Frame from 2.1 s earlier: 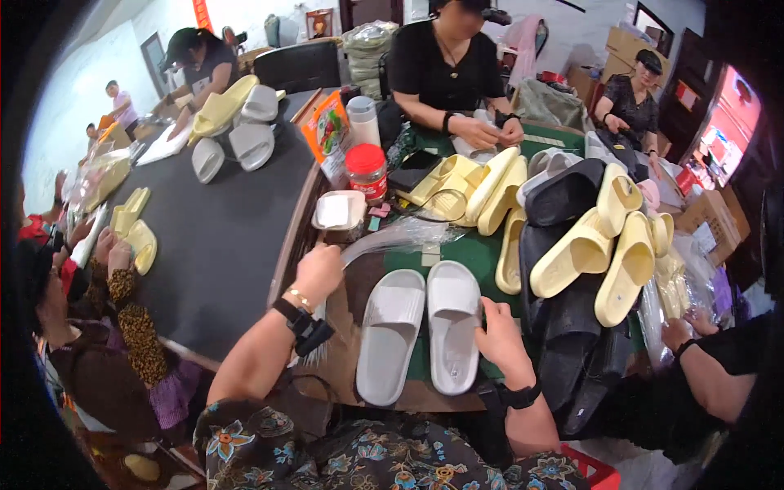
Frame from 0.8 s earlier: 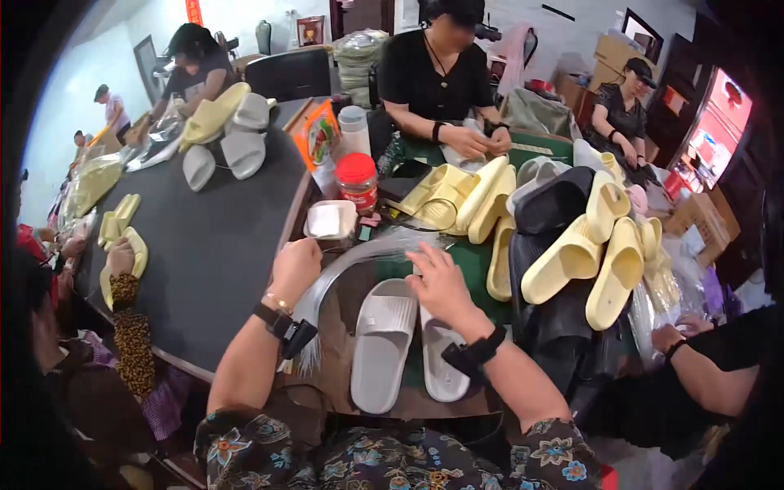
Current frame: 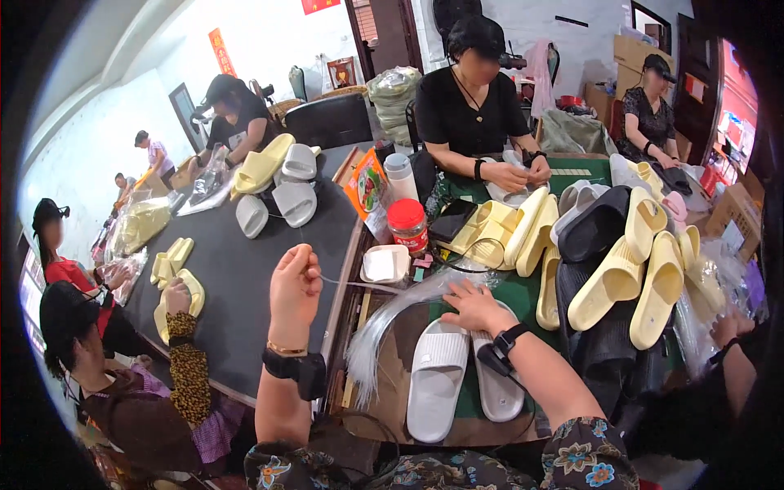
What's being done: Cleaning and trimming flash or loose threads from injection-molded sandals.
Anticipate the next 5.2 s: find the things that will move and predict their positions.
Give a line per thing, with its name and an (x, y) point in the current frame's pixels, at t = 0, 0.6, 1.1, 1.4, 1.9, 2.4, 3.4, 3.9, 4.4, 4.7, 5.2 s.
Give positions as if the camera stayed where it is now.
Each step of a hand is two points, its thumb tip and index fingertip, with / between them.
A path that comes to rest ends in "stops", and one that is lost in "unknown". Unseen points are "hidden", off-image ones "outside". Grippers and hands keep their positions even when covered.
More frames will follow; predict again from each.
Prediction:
thin clear plastic tie: (355, 284) (461, 342) (458, 418) (460, 449) (464, 425) (452, 372) (467, 344) (476, 349) (469, 345) (462, 342) (458, 341)
left hand: (305, 247)/(310, 250) (441, 319)/(447, 318) (425, 389)/(426, 397) (433, 429)/(427, 437) (443, 403)/(434, 413) (425, 375)/(422, 385) (421, 338)/(412, 337) (434, 392)/(439, 382) (446, 378)/(445, 375) (448, 380)/(447, 375) (447, 386)/(447, 381)
right hand: (443, 319)/(446, 296) (467, 358)/(468, 323) (485, 425)/(485, 420) (479, 450)/(481, 447) (485, 435)/(488, 436) (476, 370)/(477, 373) (513, 307)/(519, 305) (511, 305)/(516, 304) (493, 314)/(492, 313) (470, 317)/(465, 312) (460, 328)/(455, 324)

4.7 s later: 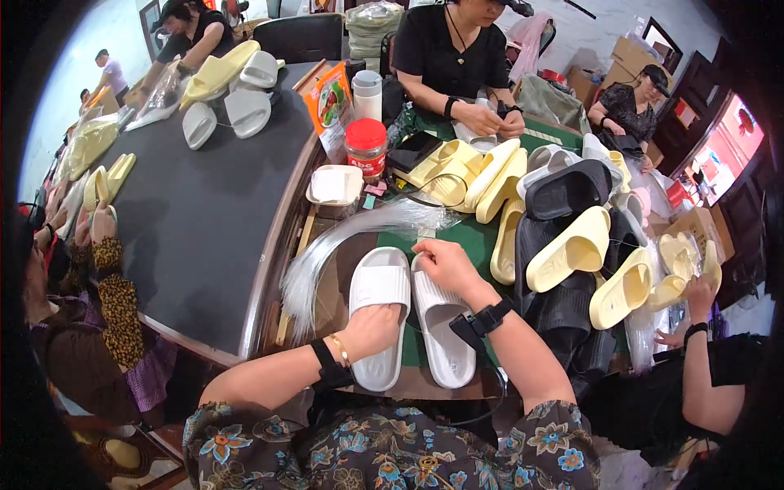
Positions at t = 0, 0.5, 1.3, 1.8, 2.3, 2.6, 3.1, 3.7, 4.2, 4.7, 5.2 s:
light gray slide sandal, left foot: (379, 316) (378, 321) (382, 328) (382, 328) (382, 328) (382, 328) (382, 328) (382, 328) (382, 328) (388, 345) (622, 210)
light gray slide sandal, right foot: (442, 318) (442, 318) (442, 318) (442, 318) (442, 318) (442, 318) (442, 318) (442, 318) (442, 318) (447, 312) (656, 193)
thin clear plastic tie: (410, 282) (406, 281) (416, 254) (415, 248) (413, 255) (414, 254) (413, 260) (417, 256) hidden hidden hidden
left hand: (392, 322)/(391, 317) (391, 330)/(391, 324) (412, 255)/(409, 251) (405, 246)/(411, 251) (405, 251)/(408, 255) (405, 252)/(406, 256) (408, 261)/(406, 263) (410, 260)/(410, 257) (390, 249)/(391, 242) (384, 261)/(385, 255) (384, 271)/(387, 264)
right hand: (422, 256)/(418, 250) (410, 267)/(404, 262) (428, 254)/(427, 252) (425, 255)/(422, 251) (421, 258)/(420, 255) (422, 259)/(420, 256) (421, 261)/(422, 259) (424, 259)/(423, 256) (433, 278)/(436, 283) (400, 326)/(414, 318) (630, 217)/(641, 208)

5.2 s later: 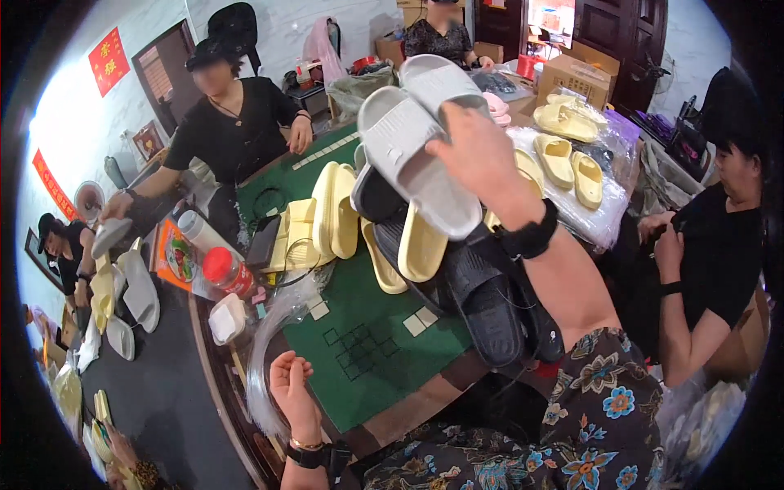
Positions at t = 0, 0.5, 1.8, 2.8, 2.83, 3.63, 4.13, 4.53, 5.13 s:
light gray slide sandal, right foot: (453, 104) (486, 128) stops
pale yellow slide sandal, left foot: hidden hidden (125, 408) (125, 408) (125, 408) (148, 396) (345, 396) (338, 365) (339, 407)
pale yellow slide sandal, right foot: hidden hidden (133, 416) (133, 416) (133, 416) (159, 407) (348, 346) (389, 301) (380, 351)
black slide sandal: (483, 298) (477, 295) (495, 277) (493, 271) stops
left hand: (293, 364)/(292, 356) (318, 378)/(316, 372) (253, 377)/(251, 367) (184, 383)/(181, 376) (180, 379)/(177, 372) (143, 404)/(141, 409) (355, 448)/(336, 423) (321, 412)/(302, 387) (295, 373)/(272, 353)
right hand: (437, 153)/(443, 134) (482, 321)/(518, 272) (453, 306)/(444, 292) (427, 341)/(421, 319) (429, 334)/(425, 314) (404, 335)/(403, 317) (361, 306)/(347, 308) (424, 263)/(410, 256) (377, 306)/(373, 278)

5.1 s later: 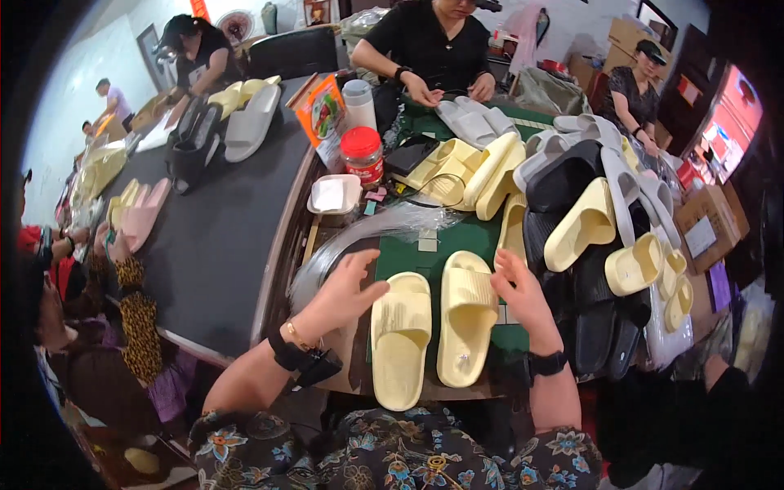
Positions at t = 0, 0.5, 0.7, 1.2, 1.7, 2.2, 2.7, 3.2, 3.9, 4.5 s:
thin clear plastic tie: hidden hidden hidden (389, 206) (369, 191) (385, 273) (391, 313) (424, 380) (424, 331) (434, 286)
left hand: (381, 283)/(370, 251) (396, 314)/(381, 279) (382, 246)/(372, 221) (358, 215)/(357, 213) (314, 150)/(318, 153) (404, 316)/(409, 314) (362, 313)/(367, 316) (396, 376)/(392, 383) (395, 334)/(380, 337) (389, 262)/(378, 264)
right hand: (492, 278)/(501, 253) (484, 312)/(480, 281) (485, 316)/(480, 285) (498, 312)/(497, 290) (498, 307)/(496, 288) (406, 324)/(409, 270) (417, 312)/(411, 299) (457, 390)/(464, 386) (456, 337)/(456, 334) (483, 266)/(489, 271)

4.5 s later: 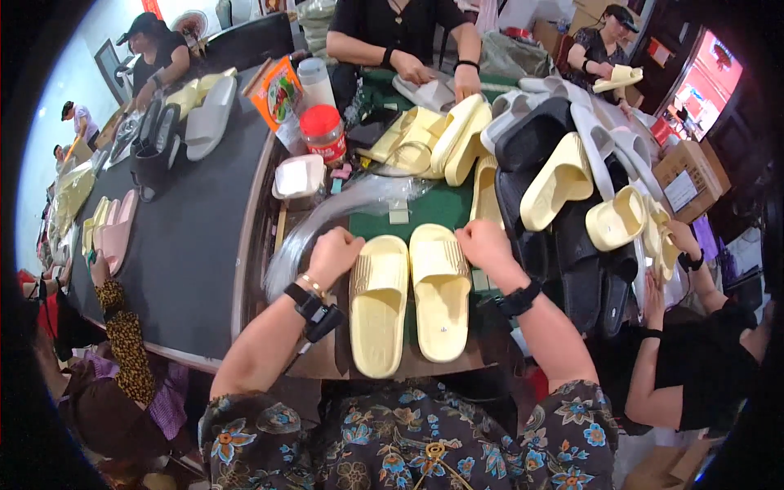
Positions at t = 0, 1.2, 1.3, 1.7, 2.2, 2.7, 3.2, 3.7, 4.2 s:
thin clear plastic tie: (410, 260) (401, 238) (402, 237) (402, 238) (402, 238) (400, 245) (406, 249) (396, 241) (396, 242)
left hand: (361, 240)/(351, 245) (392, 239)/(391, 239) (392, 239)/(392, 239) (393, 240)/(394, 241) (396, 240)/(395, 240) (395, 249)/(395, 248) (400, 251)/(397, 250) (391, 245)/(388, 243) (393, 246)/(390, 245)
right hand: (458, 233)/(465, 238) (409, 237)/(411, 233) (409, 237)/(411, 234) (408, 240)/(411, 238) (409, 238)/(410, 236) (405, 245)/(406, 243) (407, 248)/(406, 246) (403, 246)/(400, 241) (401, 247)/(402, 243)

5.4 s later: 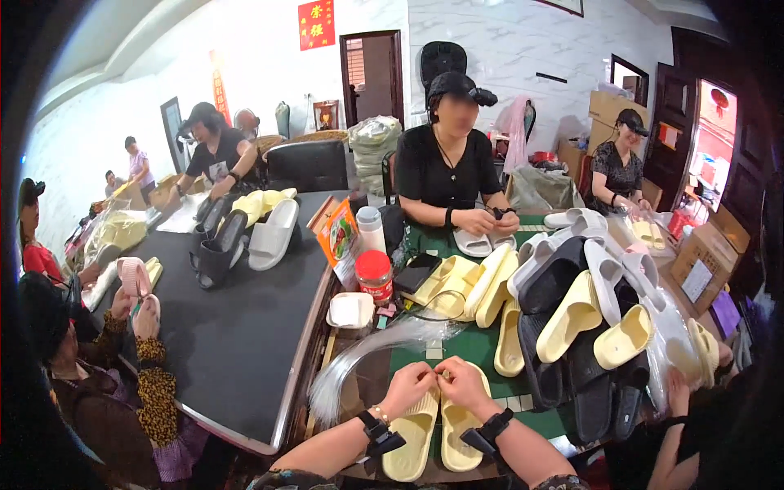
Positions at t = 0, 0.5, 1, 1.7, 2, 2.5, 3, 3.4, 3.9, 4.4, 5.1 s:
pale yellow slide sandal, left foot: (410, 432) (410, 432) (410, 432) (410, 432) (410, 432) (409, 418) (436, 379) (580, 264) (560, 272) stops
pale yellow slide sandal, right foot: (464, 420) (464, 420) (464, 420) (464, 420) (464, 420) (462, 411) (493, 352) (621, 266) (602, 276) stops
thin clear plastic tie: (436, 372) (438, 366) (443, 381) (434, 398) (427, 406) (406, 405) hidden hidden hidden hidden hidden
left hand: (433, 373)/(432, 374) (434, 370)/(430, 372) (440, 382)/(433, 406) (414, 353)/(427, 390) (400, 352)/(411, 388) (391, 397)/(388, 406) (381, 379)/(383, 389) (387, 379)/(390, 390) (396, 384)/(399, 395) stops
right hand: (440, 376)/(439, 370) (439, 368)/(440, 364) (450, 368)/(432, 363) (441, 419)/(441, 395) (437, 429)/(449, 431) (424, 412)/(447, 420) (464, 372)/(481, 378) (601, 257)/(619, 264) (589, 298)/(593, 284) (643, 318)/(633, 309) (643, 359)/(630, 351)

